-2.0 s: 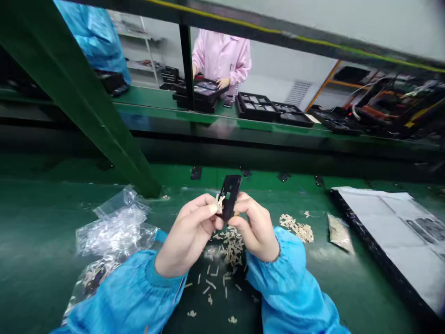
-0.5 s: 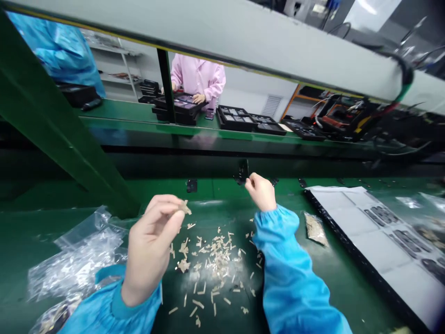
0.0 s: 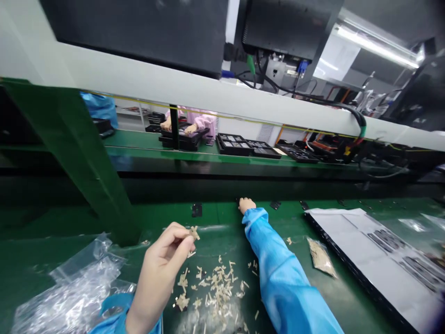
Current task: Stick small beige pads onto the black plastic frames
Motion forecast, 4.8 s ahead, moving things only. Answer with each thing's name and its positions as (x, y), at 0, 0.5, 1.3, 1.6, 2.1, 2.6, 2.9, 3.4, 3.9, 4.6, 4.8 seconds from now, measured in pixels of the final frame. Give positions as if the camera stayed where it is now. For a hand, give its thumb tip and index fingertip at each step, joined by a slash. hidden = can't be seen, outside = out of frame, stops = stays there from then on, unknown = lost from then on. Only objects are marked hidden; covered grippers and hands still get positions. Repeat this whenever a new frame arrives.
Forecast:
black plastic frame: (239, 201) (267, 221) stops
black plastic frame: (218, 213) (193, 226) (210, 311) (210, 315) stops
bunch of small beige pads: (193, 233) (204, 238) (217, 317) (219, 322) (216, 321) (213, 326) (216, 322) (213, 324) (213, 333) stops
left hand: (191, 235)/(192, 245) (203, 238)/(203, 247) (222, 325)/(224, 328) (223, 329)/(226, 322) (218, 329)/outside (213, 326)/outside (215, 330)/outside (211, 327)/outside (211, 333)/outside (211, 332)/outside outside
right hand: (238, 204)/(240, 201) (206, 239)/(211, 243) (223, 317)/(224, 324) (223, 324)/(224, 331) (221, 321)/(220, 324) (218, 328)/(218, 332) (221, 322)/(221, 325) (221, 331)/(221, 333) (219, 333)/(212, 333) (220, 333)/outside (230, 324)/(225, 331)

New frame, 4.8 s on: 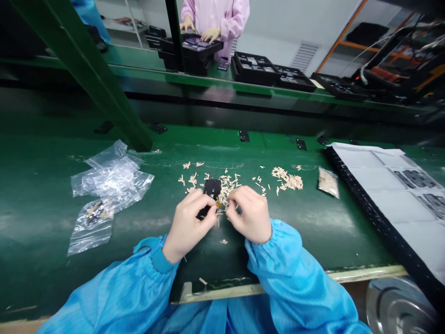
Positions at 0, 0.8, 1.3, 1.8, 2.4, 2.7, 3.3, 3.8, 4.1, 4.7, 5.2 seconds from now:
bunch of small beige pads: (218, 204) (218, 209) (212, 202) (212, 198) (217, 199) (218, 200) (217, 201) (216, 203) (214, 203) (212, 206) (208, 213)
left hand: (212, 205)/(214, 213) (214, 208)/(215, 216) (210, 203)/(207, 214) (210, 201)/(211, 209) (214, 206)/(217, 209) (214, 206)/(218, 209) (213, 208)/(217, 213) (211, 209)/(215, 215) (210, 209)/(213, 215) (207, 210)/(210, 215) (205, 213)/(206, 217)
right hand: (231, 202)/(226, 206) (226, 205)/(224, 213) (228, 207)/(221, 206) (231, 201)/(231, 203) (230, 202)/(231, 206) (229, 203)/(230, 207) (226, 204)/(229, 207) (226, 206)/(230, 208) (227, 209)/(230, 209) (226, 212)/(230, 213) (224, 217)/(229, 220)

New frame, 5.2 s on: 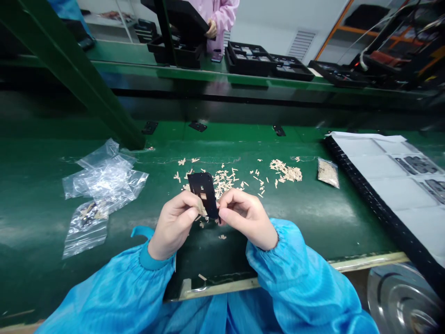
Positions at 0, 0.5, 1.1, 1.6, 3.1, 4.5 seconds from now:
bunch of small beige pads: (202, 209) (204, 213) (202, 209) (201, 205) (203, 195) (211, 141)
left hand: (198, 209)/(200, 213) (197, 212)/(203, 216) (200, 209)/(200, 215) (200, 207)/(202, 215) (204, 197)/(204, 201) (210, 143)/(211, 150)
right hand: (218, 212)/(224, 214) (216, 220)/(225, 216) (208, 227)/(218, 225) (211, 219)/(217, 221) (212, 206)/(212, 201) (247, 132)/(252, 128)

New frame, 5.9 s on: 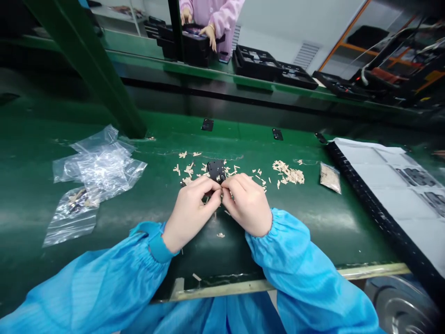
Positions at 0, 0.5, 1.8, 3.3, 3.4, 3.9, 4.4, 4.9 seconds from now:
black plastic frame: (216, 173) (216, 175) (212, 177) (209, 172) (210, 174) (228, 205) (221, 173) (208, 175)
bunch of small beige pads: (221, 189) (219, 192) (209, 186) (216, 189) (217, 191) (223, 219) (231, 202) (220, 197)
left hand: (218, 191)/(220, 200) (215, 193)/(217, 201) (206, 185)/(205, 195) (209, 194)/(213, 198) (211, 196)/(215, 201) (216, 217)/(215, 229) (224, 202)/(226, 212) (211, 200)/(216, 206)
right hand: (226, 188)/(220, 190) (223, 190)/(220, 197) (233, 192)/(228, 196) (232, 189)/(233, 192) (232, 189)/(234, 193) (235, 190)/(241, 162) (236, 186)/(246, 164) (231, 192)/(232, 196)

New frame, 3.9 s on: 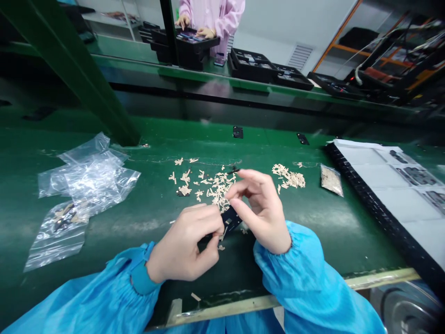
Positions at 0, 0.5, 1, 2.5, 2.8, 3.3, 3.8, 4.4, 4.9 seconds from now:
black plastic frame: (227, 221) (219, 185) (205, 188) (210, 193) (209, 192) (209, 199) (221, 197) (218, 197) (217, 197)
bunch of small beige pads: (222, 234) (230, 214) (219, 210) (219, 217) (218, 218) (212, 227) (214, 224) (210, 218) (209, 213)
left hand: (214, 232)/(213, 246) (223, 214)/(226, 226) (209, 214)/(215, 220) (211, 221)/(216, 229) (210, 223)/(215, 231) (207, 228)/(213, 239) (213, 223)/(211, 233) (211, 217)/(207, 226) (209, 211)/(205, 225)
right hand: (234, 202)/(239, 172) (236, 197)/(245, 174) (231, 204)/(232, 209) (229, 207)/(234, 213) (231, 209)/(233, 213) (228, 219)/(236, 216) (231, 215)/(231, 225) (224, 215)/(229, 222) (211, 223)/(219, 210)

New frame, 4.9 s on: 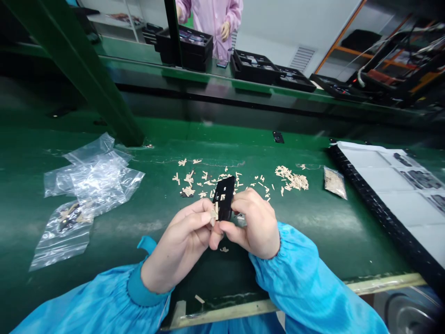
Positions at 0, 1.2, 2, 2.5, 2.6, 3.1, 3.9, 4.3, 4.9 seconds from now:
black plastic frame: (223, 199) (210, 179) (257, 150) (274, 140) stops
black plastic frame: (278, 137) (278, 137) (278, 137) (259, 107) (212, 119) (157, 183) (188, 187) (196, 186) (204, 184)
bunch of small beige pads: (214, 214) (218, 207) (212, 202) (209, 200) (209, 195) (199, 188) (207, 197) (206, 195) (205, 199)
left hand: (215, 213)/(210, 227) (211, 207)/(215, 218) unknown
right hand: (217, 225)/(225, 212) (225, 190)/(234, 204) unknown

